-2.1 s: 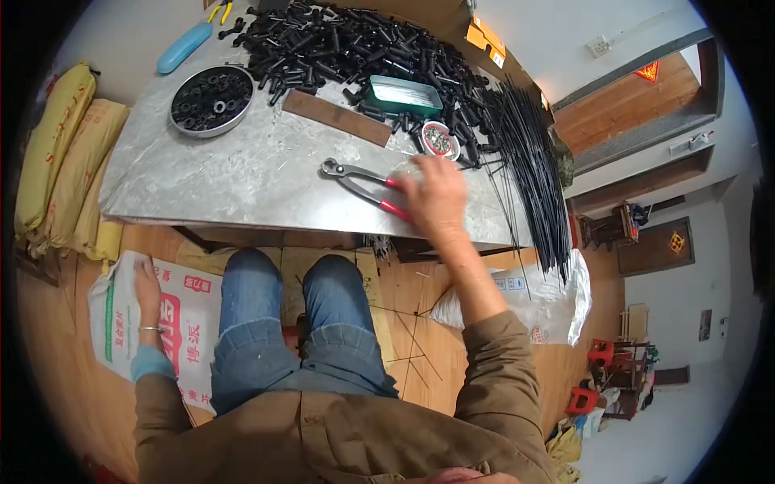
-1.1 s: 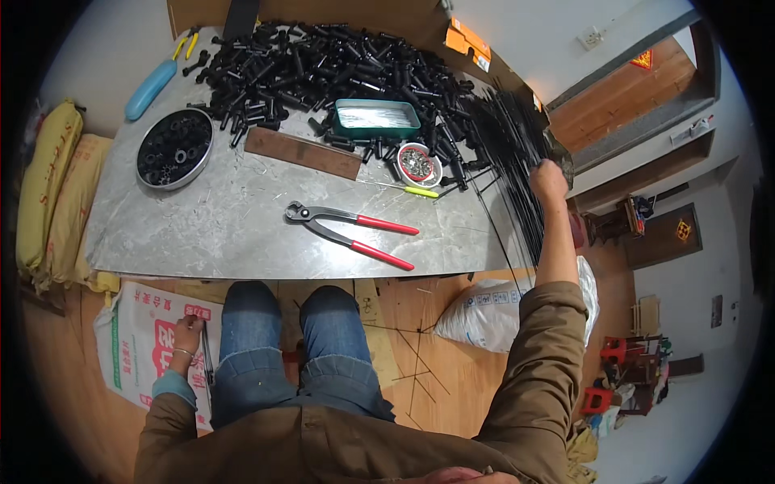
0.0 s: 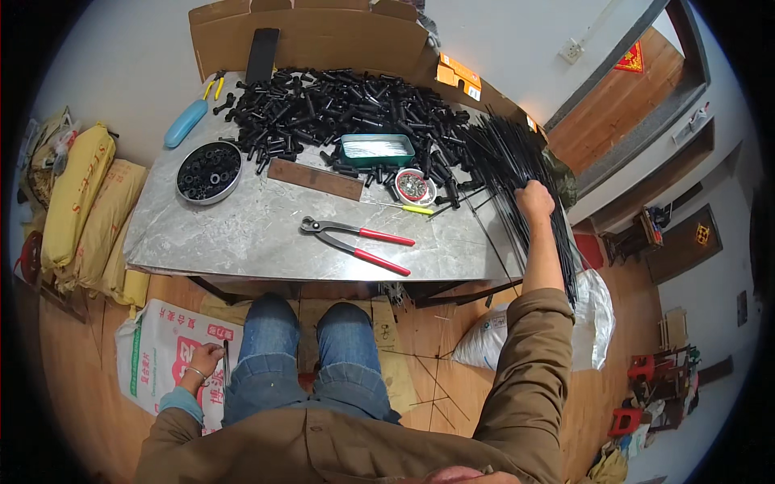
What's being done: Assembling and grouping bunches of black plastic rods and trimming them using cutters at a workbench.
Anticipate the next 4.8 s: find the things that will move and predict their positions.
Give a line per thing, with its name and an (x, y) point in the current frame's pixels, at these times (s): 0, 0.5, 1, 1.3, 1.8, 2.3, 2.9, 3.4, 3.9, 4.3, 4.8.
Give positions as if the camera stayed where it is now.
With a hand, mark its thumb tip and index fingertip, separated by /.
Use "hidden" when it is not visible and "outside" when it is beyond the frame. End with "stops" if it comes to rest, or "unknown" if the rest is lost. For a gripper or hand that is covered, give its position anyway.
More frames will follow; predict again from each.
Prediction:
bunch of long black rods: (515, 169) (513, 85) (369, 104) (340, 25) (265, 74) (315, 135) (336, 146) (372, 166) (371, 177) (384, 169) (367, 167)
short bound bundle of black rods: (226, 363) (223, 372) (220, 382) stops
single black rod: hidden hidden hidden hidden hidden hidden hidden hidden hidden (427, 156) (415, 200)
left hand: (223, 351)/(222, 350) (358, 273)/(384, 285) outside/(427, 44) outside (216, 64)/(215, 124) (293, 125)/(314, 150) (347, 99)/(351, 123) (392, 147)/(395, 159) (386, 139)/(388, 164) (404, 153)/(416, 164) (394, 154)/(397, 166)
right hand: (517, 191)/(528, 192) (523, 125)/(517, 128) (356, 198)/(368, 233) (314, 68)/(306, 99) (276, 129)/(274, 147) (332, 196)/(330, 205) (356, 237)/(346, 224) (394, 246)/(386, 225) (391, 235)/(387, 232) (412, 223)/(406, 236) (434, 229)/(426, 245)

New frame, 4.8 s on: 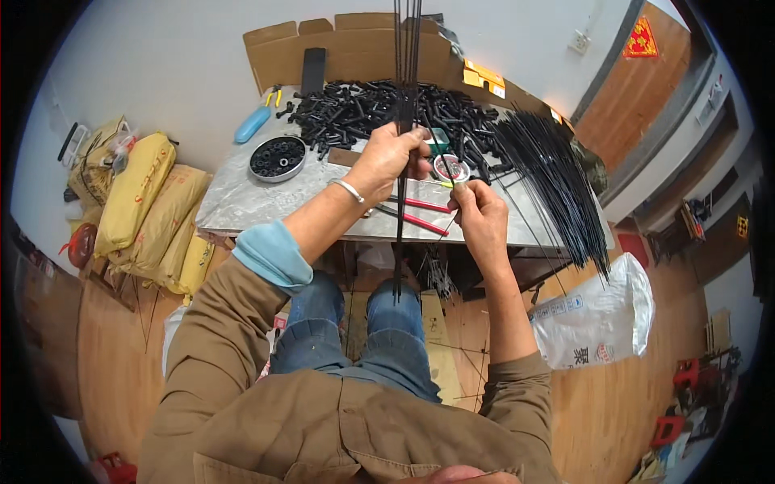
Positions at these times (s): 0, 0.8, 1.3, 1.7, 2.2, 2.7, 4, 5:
bunch of long black rods: (404, 139) (386, 126) (396, 114) (395, 125) (353, 126) (347, 152) (355, 199) (339, 185)
red-handled cutters: (409, 212) (409, 212) (409, 212) (409, 212) (413, 209) (415, 193) stops
single thin black rod: (530, 230) (526, 201) (528, 169) (400, 154) hidden hidden hidden hidden
left hand: (423, 127)/(427, 138) (403, 109)/(412, 102) (411, 111)/(422, 109) (414, 105)/(424, 119) (367, 100)/(383, 106) (347, 152)/(371, 160) (358, 254)/(372, 199) (361, 154)/(373, 145)
right hand: (460, 185)/(456, 200) (532, 203)/(538, 207) (523, 174)/(524, 180) (416, 141)/(422, 142) (412, 223)/(414, 202) (355, 174)/(345, 173) (335, 177)/(328, 186) (413, 143)/(414, 140)

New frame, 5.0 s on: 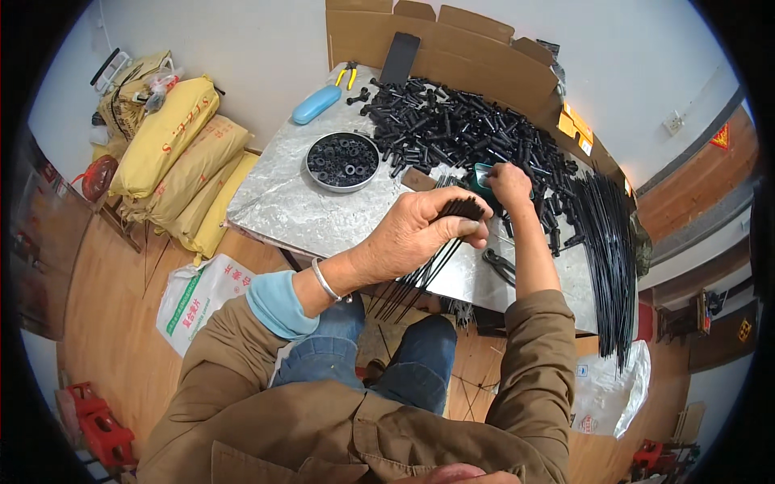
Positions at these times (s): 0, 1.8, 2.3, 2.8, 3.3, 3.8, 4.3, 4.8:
bunch of long black rods: (434, 254) (426, 263) (428, 263) (431, 266) (432, 265) (427, 262) stops
left hand: (473, 226)/(487, 216) (469, 225)/(479, 222) (474, 231)/(482, 227) (476, 234)/(486, 229) (475, 246)/(483, 230) (458, 244)/(466, 217) (458, 242)/(458, 226) (463, 254)/(460, 238)
right hand: (493, 180)/(494, 176) (505, 231)/(503, 222) (505, 232)/(503, 223) (499, 231)/(503, 224) (486, 226)/(497, 214) (463, 216)/(490, 210) (460, 210)/(487, 208) (458, 206)/(478, 198)

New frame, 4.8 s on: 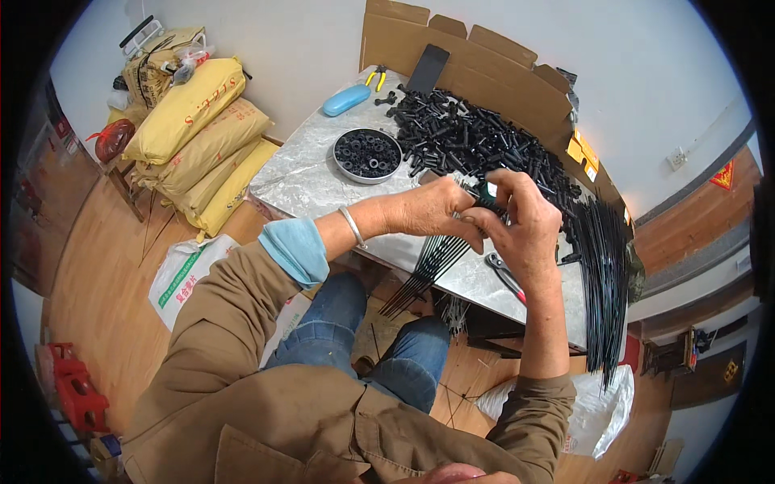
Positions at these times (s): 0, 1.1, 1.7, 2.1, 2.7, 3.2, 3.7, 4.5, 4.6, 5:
bunch of long black rods: (438, 254) (441, 254) (440, 249) (436, 243) (426, 239) (424, 239) hidden hidden hidden (427, 240)
thin silver wire: hidden (522, 205) (505, 226) (476, 240) (443, 239) (441, 239) hidden hidden hidden (448, 240)
thin silver wire: hidden (500, 187) (478, 190) (460, 193) stops
left hand: (474, 249)/(472, 235) (433, 297)/(447, 236) (422, 296)/(444, 235) (423, 298)/(444, 240) stops
right hand: (477, 202)/(496, 196) (509, 188)/(512, 185) (502, 198)/(502, 192) (484, 205)/(481, 199) (486, 206)/(478, 199) (486, 207)/(479, 201) (481, 202)/(477, 199) (483, 205)/(480, 200) (483, 205)/(480, 200) (479, 197)/(477, 195)

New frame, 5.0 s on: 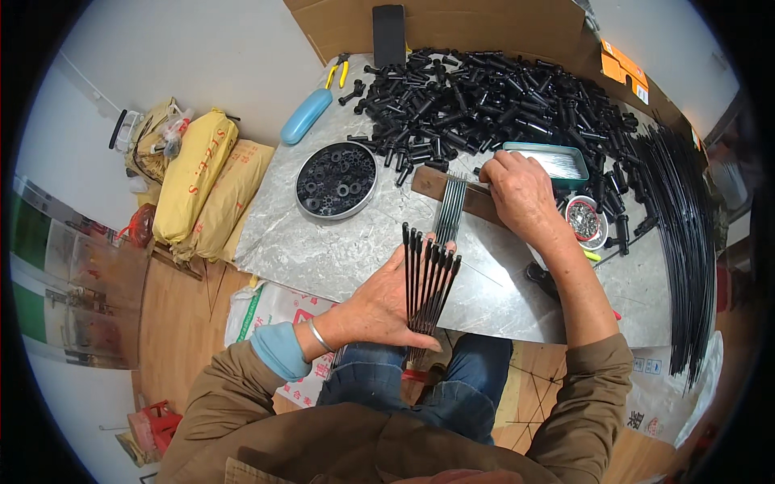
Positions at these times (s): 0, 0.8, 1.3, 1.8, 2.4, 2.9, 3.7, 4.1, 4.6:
bunch of long black rods: (432, 270) (446, 278) (451, 286) (446, 289) (445, 300) (447, 300) (454, 302) (449, 304) hidden
thin silver wire: (460, 261) (495, 257) (505, 266) (528, 266) (541, 288) (545, 274) (522, 306) (517, 315) hidden
left hand: (436, 348)/(456, 265) (439, 347)/(456, 268) (438, 347)/(458, 270) (441, 344)/(460, 267) (441, 346)/(459, 263) (443, 343)/(459, 264) (431, 357)/(459, 286) (428, 353)/(459, 284) unknown
right hand: (496, 181)/(492, 179) (493, 185)/(490, 181) (496, 187)/(492, 183) (497, 179)/(492, 178) (501, 181)/(494, 176) (495, 176)/(489, 167) (547, 163)/(549, 160) (555, 170)/(555, 165) (535, 208)/(529, 201)

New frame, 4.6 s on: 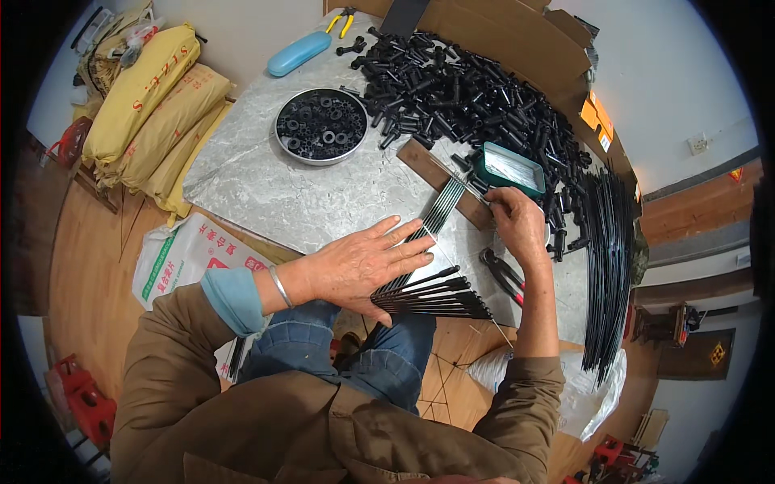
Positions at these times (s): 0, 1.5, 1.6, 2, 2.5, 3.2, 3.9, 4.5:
bunch of long black rods: hidden hidden hidden hidden (416, 275) (358, 236) (318, 394) (389, 271)
thin silver wire: (475, 191) (468, 182) (466, 181) (463, 176) (454, 171) hidden hidden hidden
right hand: (498, 204)/(494, 196) (491, 191)/(486, 184) (490, 190)/(484, 183) (488, 189)/(484, 183) (477, 176)/(477, 167) (363, 359)/(349, 338) (359, 392)/(355, 371) (345, 327)/(351, 329)

